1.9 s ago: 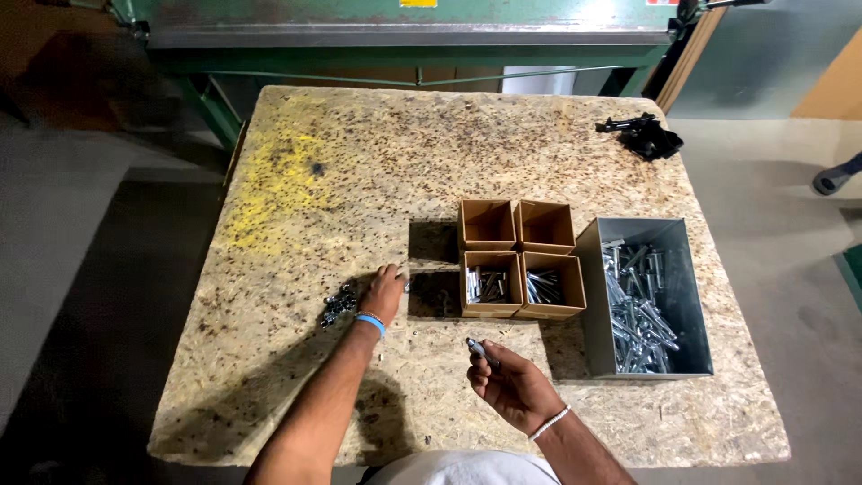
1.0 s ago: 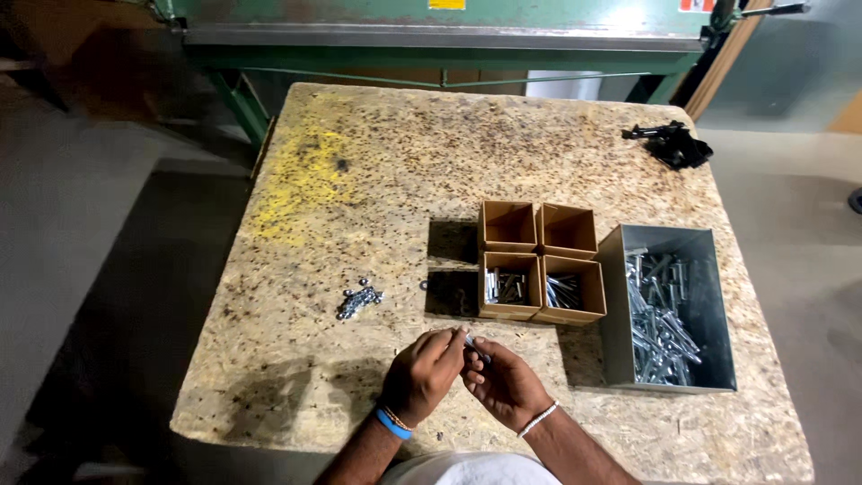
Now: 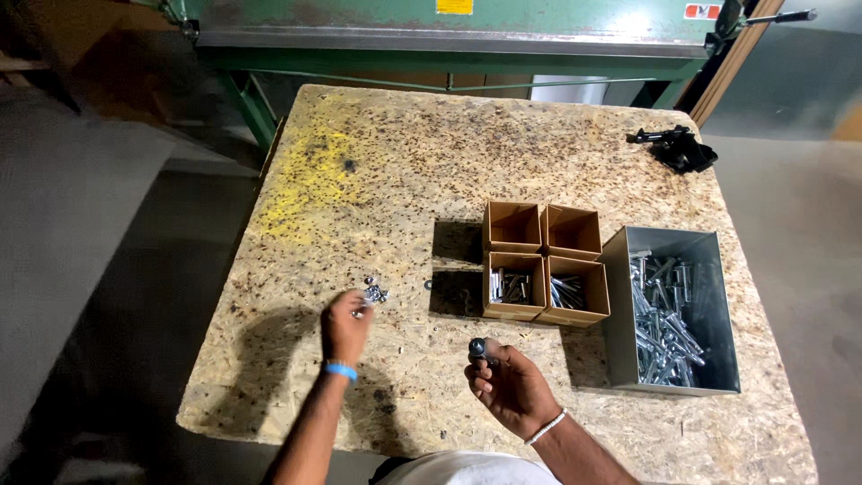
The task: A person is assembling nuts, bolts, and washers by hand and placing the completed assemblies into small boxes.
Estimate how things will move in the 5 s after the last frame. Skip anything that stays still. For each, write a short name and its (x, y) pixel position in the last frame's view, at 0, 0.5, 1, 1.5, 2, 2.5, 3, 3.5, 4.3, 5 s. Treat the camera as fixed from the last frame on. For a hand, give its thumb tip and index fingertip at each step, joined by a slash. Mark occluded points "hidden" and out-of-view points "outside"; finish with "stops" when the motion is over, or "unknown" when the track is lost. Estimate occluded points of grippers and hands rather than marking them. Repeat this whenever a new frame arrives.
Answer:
steel hex nut: (357, 313) (457, 353) (462, 359) (465, 354) (464, 355) (467, 358) (464, 368) (460, 365) (457, 354) (458, 348)
left hand: (371, 307)/(368, 295) (459, 362)/(464, 346) (466, 366)/(469, 351) (470, 361)/(468, 349) (473, 364)/(469, 349) (469, 368)/(458, 365) (466, 359)/(449, 389) (461, 366)/(446, 379) (466, 367)/(460, 340) (446, 363)/(461, 346)
right hand: (487, 351)/(491, 355) (481, 356)/(482, 360) (484, 357)/(480, 364) (483, 358)/(481, 366) (488, 355)/(485, 363) (491, 360)/(490, 363) (484, 369)/(482, 365) (482, 363)/(483, 366) (483, 353)/(479, 355) (482, 354)/(479, 353)

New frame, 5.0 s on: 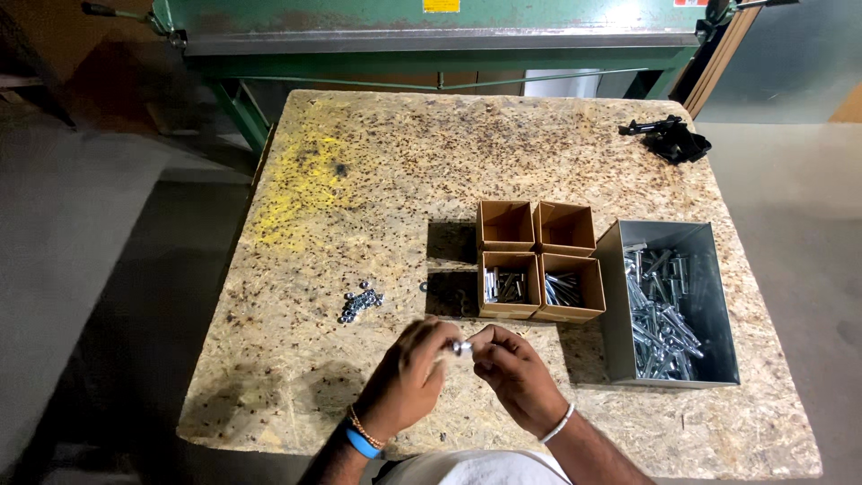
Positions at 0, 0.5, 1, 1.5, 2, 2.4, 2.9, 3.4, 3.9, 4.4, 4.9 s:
steel bolt with sleeve: (469, 348) (484, 346) (501, 370) (671, 319) hidden hidden hidden hidden hidden hidden hidden
steel bolt: hidden hidden hidden hidden hidden hidden (619, 316) (596, 353) (556, 328) (485, 357) (476, 387)
steel sleeve: hidden hidden hidden hidden hidden hidden hidden hidden (479, 305) (445, 362) (468, 385)
left hand: (442, 361)/(457, 344) (460, 346)/(455, 353) (489, 371)/(483, 372) (496, 368)/(494, 333) (476, 364)/(478, 330) (465, 359)/(464, 344) (506, 286)/(507, 287) (509, 285)/(507, 290) (485, 285)/(496, 295) (464, 363)/(474, 349) (474, 407)/(479, 339)
right hand: (479, 352)/(476, 350) (488, 345)/(489, 346) (503, 365)/(508, 370) (662, 318)/(675, 310) (564, 287)/(567, 276) (565, 275)/(563, 283) (618, 301)/(610, 301) (598, 354)/(593, 351) (563, 325)/(558, 327) (483, 353)/(490, 361) (471, 355)/(451, 368)

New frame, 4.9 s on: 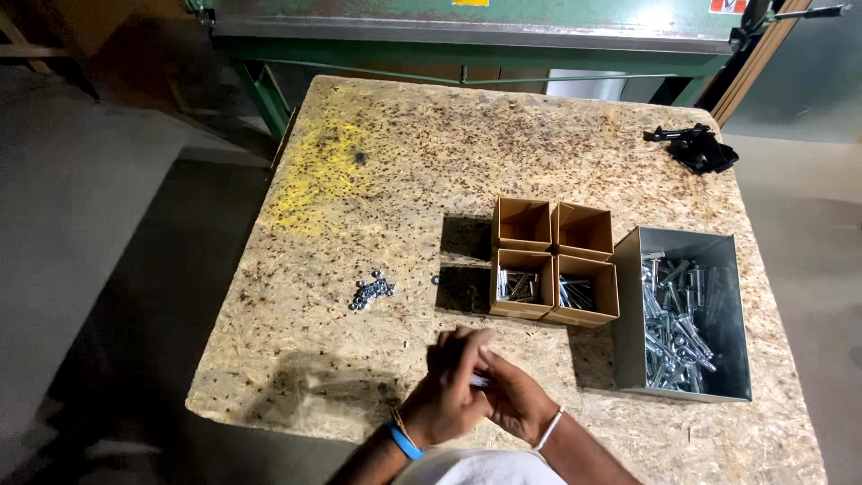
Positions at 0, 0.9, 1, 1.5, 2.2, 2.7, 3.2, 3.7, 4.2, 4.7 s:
steel bolt: (483, 383) (509, 363) (511, 365) (520, 359) (500, 346) stops
steel sleeve: (477, 380) (509, 363) (511, 365) (520, 359) (500, 346) stops
steel washer: hidden hidden hidden (457, 281) (497, 335) (501, 338) (495, 337) (486, 341) stops
steel hex nut: hidden hidden hidden hidden hidden hidden (467, 321) (481, 337) (485, 343) (480, 339)
left hand: (482, 402)/(491, 335) (440, 289)/(434, 281) (450, 280)/(442, 275) (458, 282)/(458, 270) (497, 362)/(496, 342) (398, 291)/(392, 291) (471, 324)/(470, 315) (482, 344)/(483, 333) (481, 350)/(489, 341) (476, 346)/(485, 333)
right hand: (481, 351)/(460, 362) (511, 351)/(511, 364) (512, 352)/(514, 362) (524, 347)/(525, 360) (503, 334)/(492, 339) (509, 332)/(503, 348) (502, 349)/(502, 343) (494, 349)/(499, 347) stops

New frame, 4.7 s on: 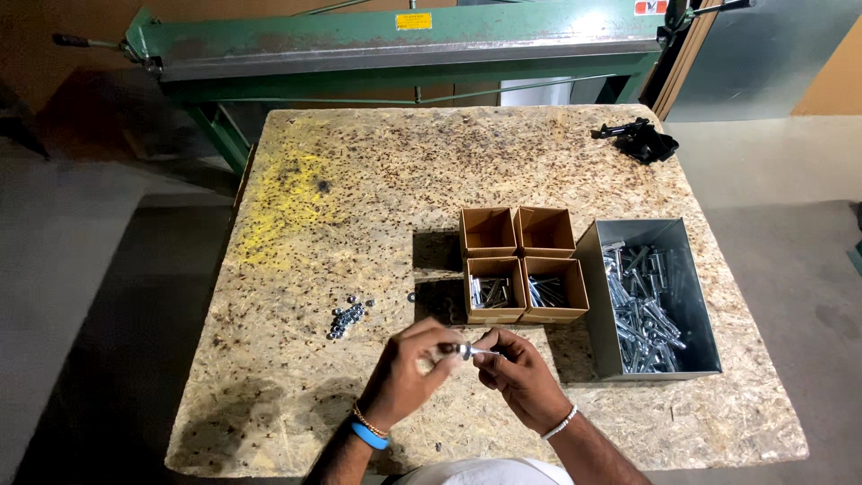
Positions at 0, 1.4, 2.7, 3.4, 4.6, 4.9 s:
steel bolt: (482, 353) (481, 355) (656, 302) hidden hidden hidden
steel bolt: hidden hidden hidden hidden (576, 358) (544, 335)
left hand: (457, 356)/(464, 343) (449, 374)/(449, 358) (456, 349)/(456, 320) (458, 355)/(460, 336) (502, 298)/(510, 285) (503, 283)/(513, 282)
right hand: (476, 357)/(476, 356) (471, 360)/(474, 360) (644, 304)/(658, 295) (538, 281)/(533, 282) (577, 351)/(573, 344) (551, 334)/(542, 327)

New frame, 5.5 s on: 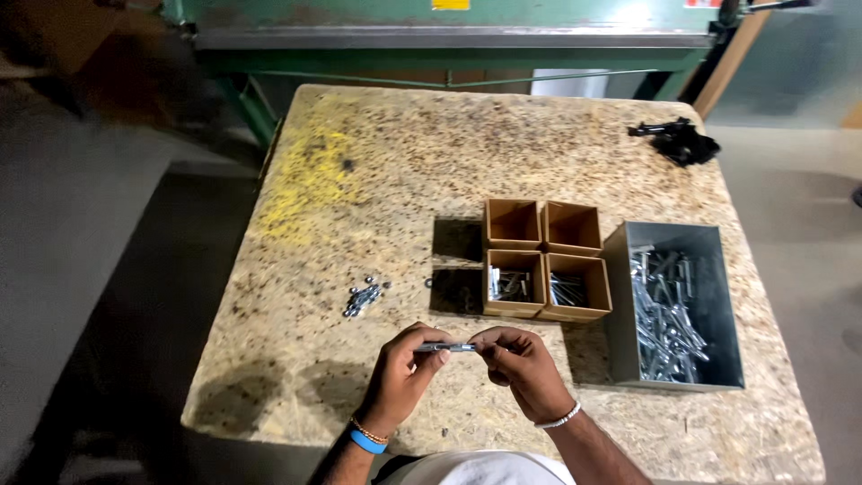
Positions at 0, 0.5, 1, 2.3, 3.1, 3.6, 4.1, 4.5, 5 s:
steel bolt: (467, 348) (467, 349) (467, 363) (484, 351) (472, 325) (491, 322) (504, 321) (513, 331) (523, 348)
steel sleeve: (435, 348) (463, 346) (466, 363) (484, 351) (472, 325) (491, 322) (504, 321) (513, 331) hidden
steel washer: hidden hidden hidden (468, 336) (464, 318) (485, 313) (497, 310) (504, 321) (518, 345)
steel hex nut: hidden hidden hidden hidden hidden hidden hidden (471, 308) (518, 343)
left hand: (448, 350)/(453, 341) (441, 344)/(439, 326) (436, 289)/(430, 285) (459, 344)/(468, 330) (416, 297)/(410, 281) (386, 295)/(394, 277) (382, 293)/(384, 292) (467, 321)/(474, 308) (521, 346)/(520, 335)
right hand: (480, 345)/(472, 347) (463, 363)/(457, 362) (474, 365)/(462, 363) (479, 338)/(477, 344) (470, 312)/(463, 325) (491, 316)/(486, 322) (502, 313)/(498, 316) (509, 322)/(509, 324) (524, 347)/(523, 347)

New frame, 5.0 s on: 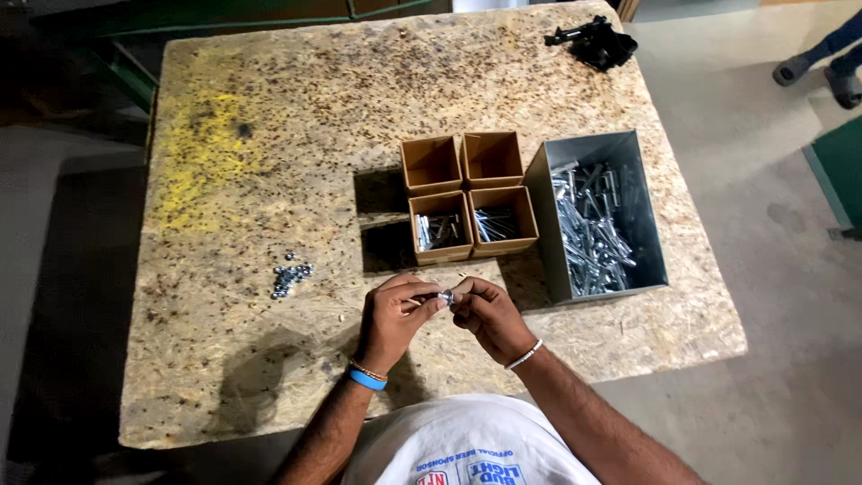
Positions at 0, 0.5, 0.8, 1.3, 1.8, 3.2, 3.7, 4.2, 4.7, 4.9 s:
steel bolt: (453, 298) (472, 306) (470, 309) (452, 307) (447, 299) (434, 284) (432, 288) (431, 291) (443, 299) (441, 298)
steel washer: (447, 296) (467, 305) (465, 309) (448, 307) (442, 299) (428, 285) (425, 287) (423, 287) hidden hidden
steel hex nut: (442, 296) (464, 305) (463, 311) (441, 311) (434, 301) (422, 284) (420, 287) (418, 286) hidden hidden
left hand: (445, 300)/(443, 288) (468, 311)/(464, 301) (459, 313)/(462, 301) (435, 315)/(445, 299) (429, 301)/(431, 289) (423, 294)/(432, 276) (416, 281)/(416, 292) (414, 285)/(415, 283) (423, 295)/(423, 298) (420, 293)/(423, 294)
right hand: (453, 297)/(453, 297) (471, 308)/(473, 305) (465, 308)/(466, 308) (449, 306)/(452, 306) (446, 300)/(447, 301) (435, 286)/(434, 282) (428, 288)/(429, 284) (428, 283)/(429, 289) (438, 292)/(441, 300) (432, 284)/(437, 302)

